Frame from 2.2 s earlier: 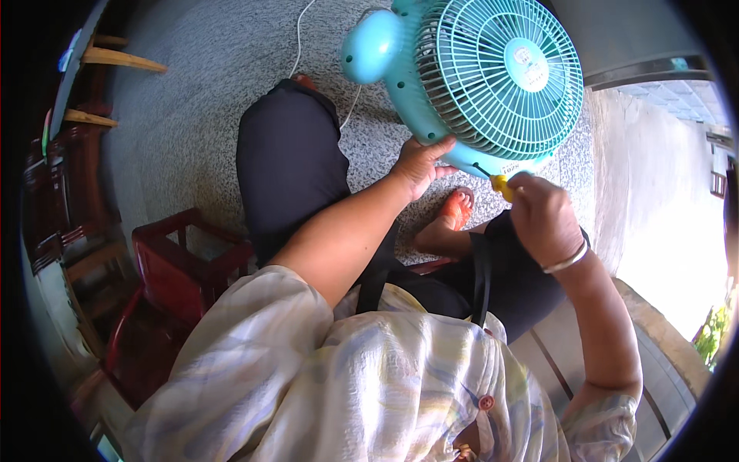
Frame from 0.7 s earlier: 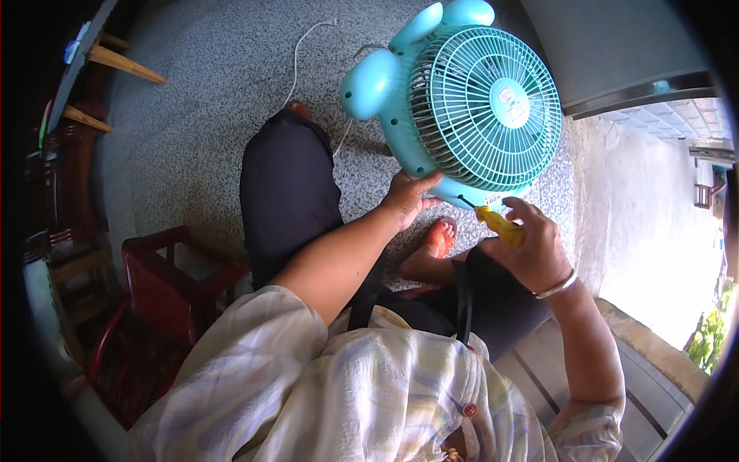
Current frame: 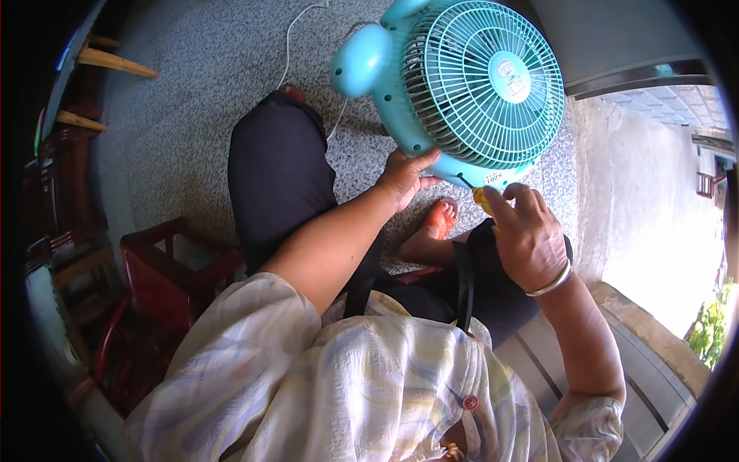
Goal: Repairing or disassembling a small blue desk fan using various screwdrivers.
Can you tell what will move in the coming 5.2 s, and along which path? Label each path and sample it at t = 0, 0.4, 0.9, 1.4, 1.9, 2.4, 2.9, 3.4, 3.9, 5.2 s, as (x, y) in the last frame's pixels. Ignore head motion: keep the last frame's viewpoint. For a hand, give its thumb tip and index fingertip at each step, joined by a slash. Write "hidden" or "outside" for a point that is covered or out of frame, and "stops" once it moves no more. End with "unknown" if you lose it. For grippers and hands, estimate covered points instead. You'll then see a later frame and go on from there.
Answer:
blue desk fan: (465, 87) (464, 86) (471, 88) (485, 95) (495, 96) (497, 94) (496, 92) (493, 90) (494, 91) (490, 84)
yellow-handled screwdriver: (484, 199) (483, 195) (497, 200) (531, 177) (542, 173) (527, 188) (542, 185) (539, 171) (543, 185) (477, 232)
left hand: (437, 150)/(437, 143) (437, 148)/(437, 140) (442, 148)/(440, 140) (460, 139)/(456, 133) (467, 142)/(460, 133) (467, 141)/(463, 132) (465, 140)/(460, 132) (462, 138)/(458, 131) (464, 139)/(459, 132) (462, 149)/(458, 144)
right hand: (497, 222)/(495, 187) (495, 223)/(493, 182) (496, 221)/(503, 190) (529, 184)/(529, 158) (534, 177)/(553, 154) (535, 197)/(535, 167) (542, 188)/(547, 177) (536, 182)/(546, 169) (538, 189)/(556, 169) (490, 199)/(509, 168)

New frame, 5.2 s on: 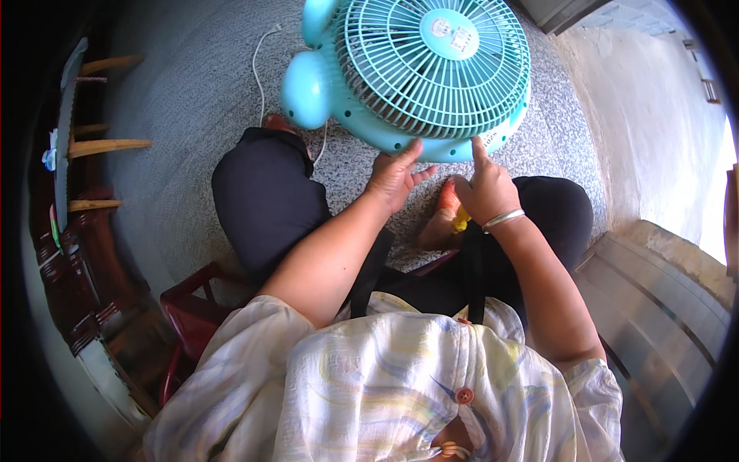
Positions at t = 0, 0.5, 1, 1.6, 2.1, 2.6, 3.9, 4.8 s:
blue desk fan: (424, 62) (421, 67) (416, 69) (425, 78) (437, 69) (437, 68) (437, 60) (435, 59)
yellow-handled screwdriver: (462, 217) (481, 198) (470, 193) (494, 198) (494, 174) (482, 155) (489, 133) (491, 137)
left hand: (418, 139)/(420, 133) (397, 163)/(396, 142) (316, 132)/(332, 124) (347, 128)/(351, 115) (355, 122)/(356, 105) (358, 119)/(350, 93) (358, 105)/(359, 92) (356, 105)/(358, 92)
right hand: (465, 180)/(479, 140) (488, 166)/(504, 124) (479, 163)/(501, 130) (494, 204)/(508, 194) (499, 181)/(512, 172) (480, 159)/(494, 150) (486, 137)/(502, 131) (486, 140)/(505, 140)

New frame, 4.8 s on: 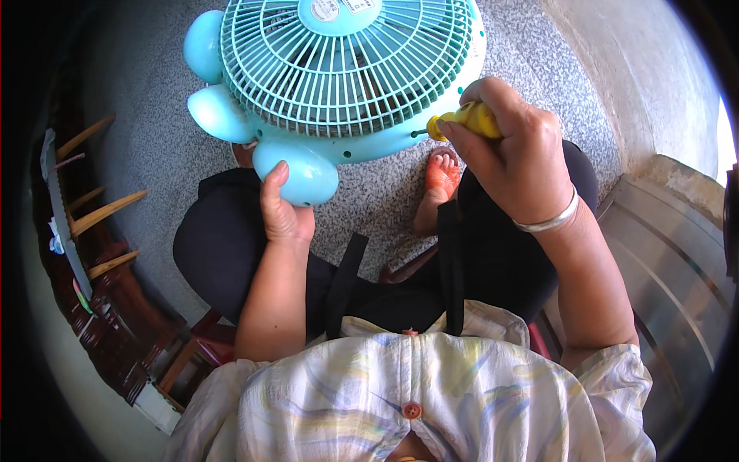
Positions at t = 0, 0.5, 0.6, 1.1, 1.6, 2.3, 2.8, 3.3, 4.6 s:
blue desk fan: (344, 55) (331, 60) (326, 64) (311, 86) (310, 91) (340, 50) (343, 50) (336, 51) (333, 50)
yellow-handled screwdriver: (457, 122) (425, 153) (418, 154) (395, 176) (392, 176) (446, 156) (445, 150) (432, 155) (446, 167)
left hand: (279, 165)/(283, 143) (270, 175)/(276, 151) (266, 180)/(272, 157) (270, 191)/(273, 174) (274, 189)/(278, 174) (276, 167)/(281, 149) (277, 164)/(283, 145) (272, 165)/(279, 149) (278, 168)/(281, 150)
right hand: (453, 129)/(479, 116) (434, 170)/(422, 141) (430, 168)/(418, 138) (413, 184)/(402, 150) (393, 186)/(411, 165) (462, 185)/(473, 158) (458, 177)/(469, 140) (434, 175)/(467, 163) (466, 188)/(483, 177)

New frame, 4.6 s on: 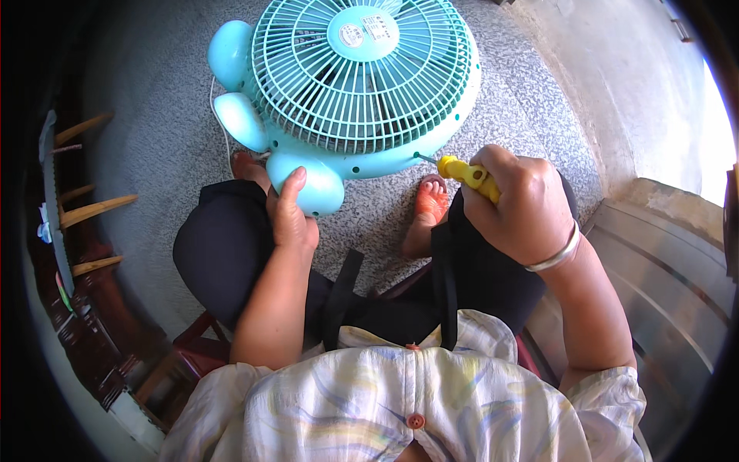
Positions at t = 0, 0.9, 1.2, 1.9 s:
blue desk fan: (356, 70) (351, 80) (345, 86) (324, 111)
yellow-handled screwdriver: (461, 172) (436, 148) (423, 167) (407, 205)
left hand: (299, 172)/(296, 158) (295, 169)/(295, 158) (295, 178)/(290, 163) (288, 195)/(285, 183)
right hand: (476, 188)/(490, 179) (438, 151)/(465, 158) (427, 176)/(440, 162) (428, 222)/(420, 210)

